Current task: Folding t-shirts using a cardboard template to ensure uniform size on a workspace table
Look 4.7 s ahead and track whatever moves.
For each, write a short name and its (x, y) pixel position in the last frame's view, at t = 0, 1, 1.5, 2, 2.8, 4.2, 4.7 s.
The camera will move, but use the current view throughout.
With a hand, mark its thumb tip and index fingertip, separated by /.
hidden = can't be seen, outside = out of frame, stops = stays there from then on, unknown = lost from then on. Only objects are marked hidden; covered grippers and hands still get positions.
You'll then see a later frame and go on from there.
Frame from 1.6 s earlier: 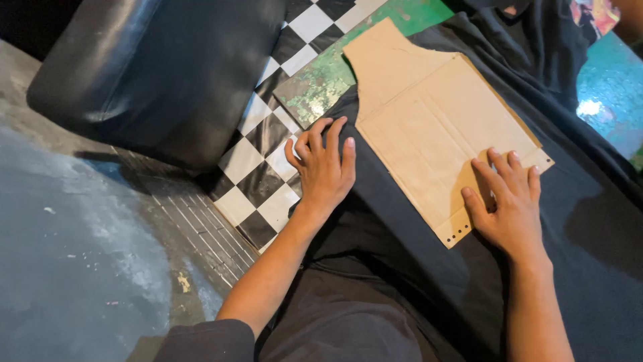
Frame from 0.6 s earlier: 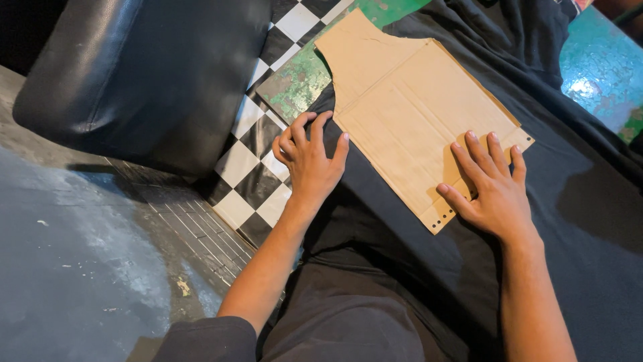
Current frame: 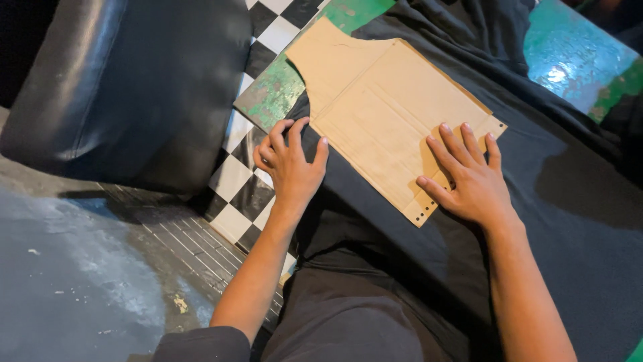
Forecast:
left hand: (323, 143)/(306, 122) (324, 143)/(306, 125) (323, 144)/(307, 125) (342, 137)/(334, 112) (361, 144)/(359, 126) (368, 149)/(358, 126) (377, 179)/(359, 127)
right hand: (421, 183)/(428, 140) (435, 166)/(439, 144) (448, 165)/(442, 144) (465, 158)/(455, 145) (457, 164)/(448, 148) (483, 157)/(511, 133) (490, 152)/(514, 144)

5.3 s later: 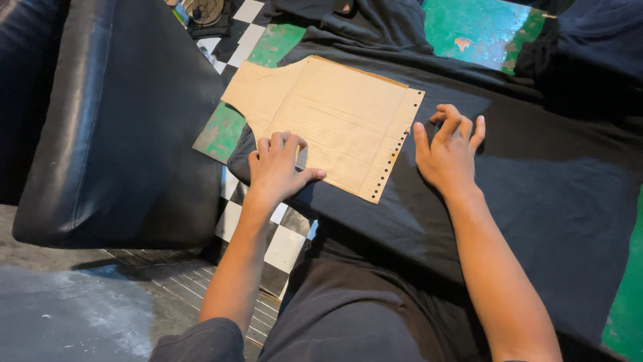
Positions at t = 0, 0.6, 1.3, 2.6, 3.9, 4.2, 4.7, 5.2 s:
black t-shirt with white MARSINAH print: (487, 171) (487, 171) (487, 171) (436, 174) (427, 183) (433, 179) (419, 186) (419, 186)
left hand: (322, 178)/(301, 148) (323, 177)/(301, 150) (329, 118)/(302, 110) (279, 71)/(298, 35) (299, 64)/(288, 52) (318, 62)/(297, 34) (330, 83)/(325, 48) (332, 152)/(334, 143)
right hand: (419, 128)/(438, 112) (413, 129)/(426, 122) (418, 133)/(429, 113) outside unknown

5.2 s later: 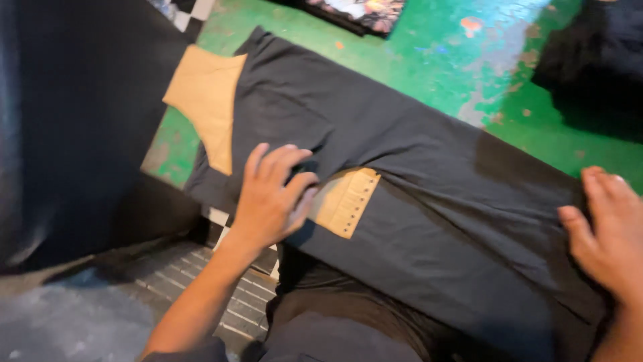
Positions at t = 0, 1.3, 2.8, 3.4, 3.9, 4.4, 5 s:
black t-shirt with white MARSINAH print: (412, 196) (405, 161) (424, 191) (407, 206) (413, 199) (459, 194) (449, 200)
brown cardboard folding template: (209, 101) (209, 101) (209, 101) (271, 176) (279, 153) (253, 104) (253, 104)
left hand: (311, 190)/(313, 181) (225, 192)/(235, 162) (277, 88)/(278, 66) (296, 67)/(316, 49) (308, 37)/(312, 37) (344, 59)/(355, 27) (351, 121)/(351, 114)
right hand: (558, 212)/(581, 174) (309, 202)/(312, 195) (458, 173)/(456, 156) (621, 235)/(632, 224) outside outside (577, 232)/(578, 229)

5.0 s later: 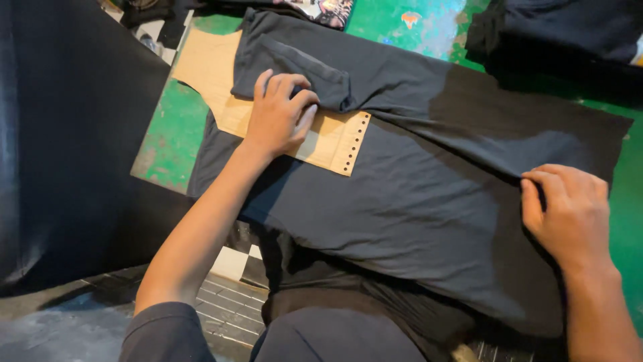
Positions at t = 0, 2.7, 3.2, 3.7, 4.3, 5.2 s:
black t-shirt with white MARSINAH print: (412, 171) (403, 87) (333, 83) (316, 94) (362, 85) (337, 62)
left hand: (313, 106)/(312, 100) outside (206, 111)/(201, 94) (201, 122)/(202, 106) (248, 39)/(243, 19) (255, 10)/(252, 2)

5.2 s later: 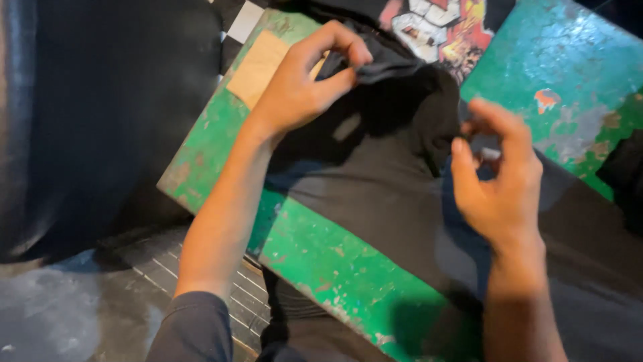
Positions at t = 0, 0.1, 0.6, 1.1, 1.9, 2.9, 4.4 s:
black t-shirt with white MARSINAH print: (442, 186) (434, 203) (492, 250) (492, 250) (522, 239) (485, 219) (441, 186)
left hand: (353, 72)/(354, 66) (321, 104)/(328, 101) (331, 143)/(338, 111) (355, 155)/(365, 118) outside (595, 217)/(609, 202) (590, 312)/(634, 282)
right hand: (459, 145)/(472, 109) (444, 178)/(439, 148) (402, 204)/(401, 180) (511, 230)/(513, 219) outside (508, 324)/(523, 306) (513, 338)/(563, 319)

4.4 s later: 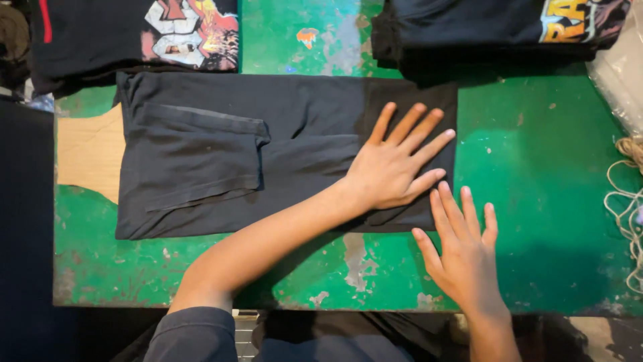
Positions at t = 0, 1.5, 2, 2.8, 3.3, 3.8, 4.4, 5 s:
black t-shirt with white MARSINAH print: (286, 156) (225, 147) (228, 146) (232, 149) (243, 142) (239, 146) (248, 148) (246, 152)
brown cardboard folding template: (90, 153) (90, 153) (90, 153) (90, 153) (90, 153) (90, 153) (90, 153) (116, 175)
left hand: (442, 176)/(452, 134) (124, 134)/(119, 99) (120, 130)/(90, 90) (122, 167)/(102, 139) (135, 77)/(130, 84) (139, 118)/(130, 92) (162, 112)/(122, 87) (139, 116)/(126, 90)
right hand: (416, 234)/(432, 194) (106, 218)/(80, 202) (95, 246)/(61, 213) (248, 113)/(244, 85) (314, 56)/(302, 46) (305, 60)/(295, 47) (281, 116)/(302, 86) (276, 132)/(281, 105)

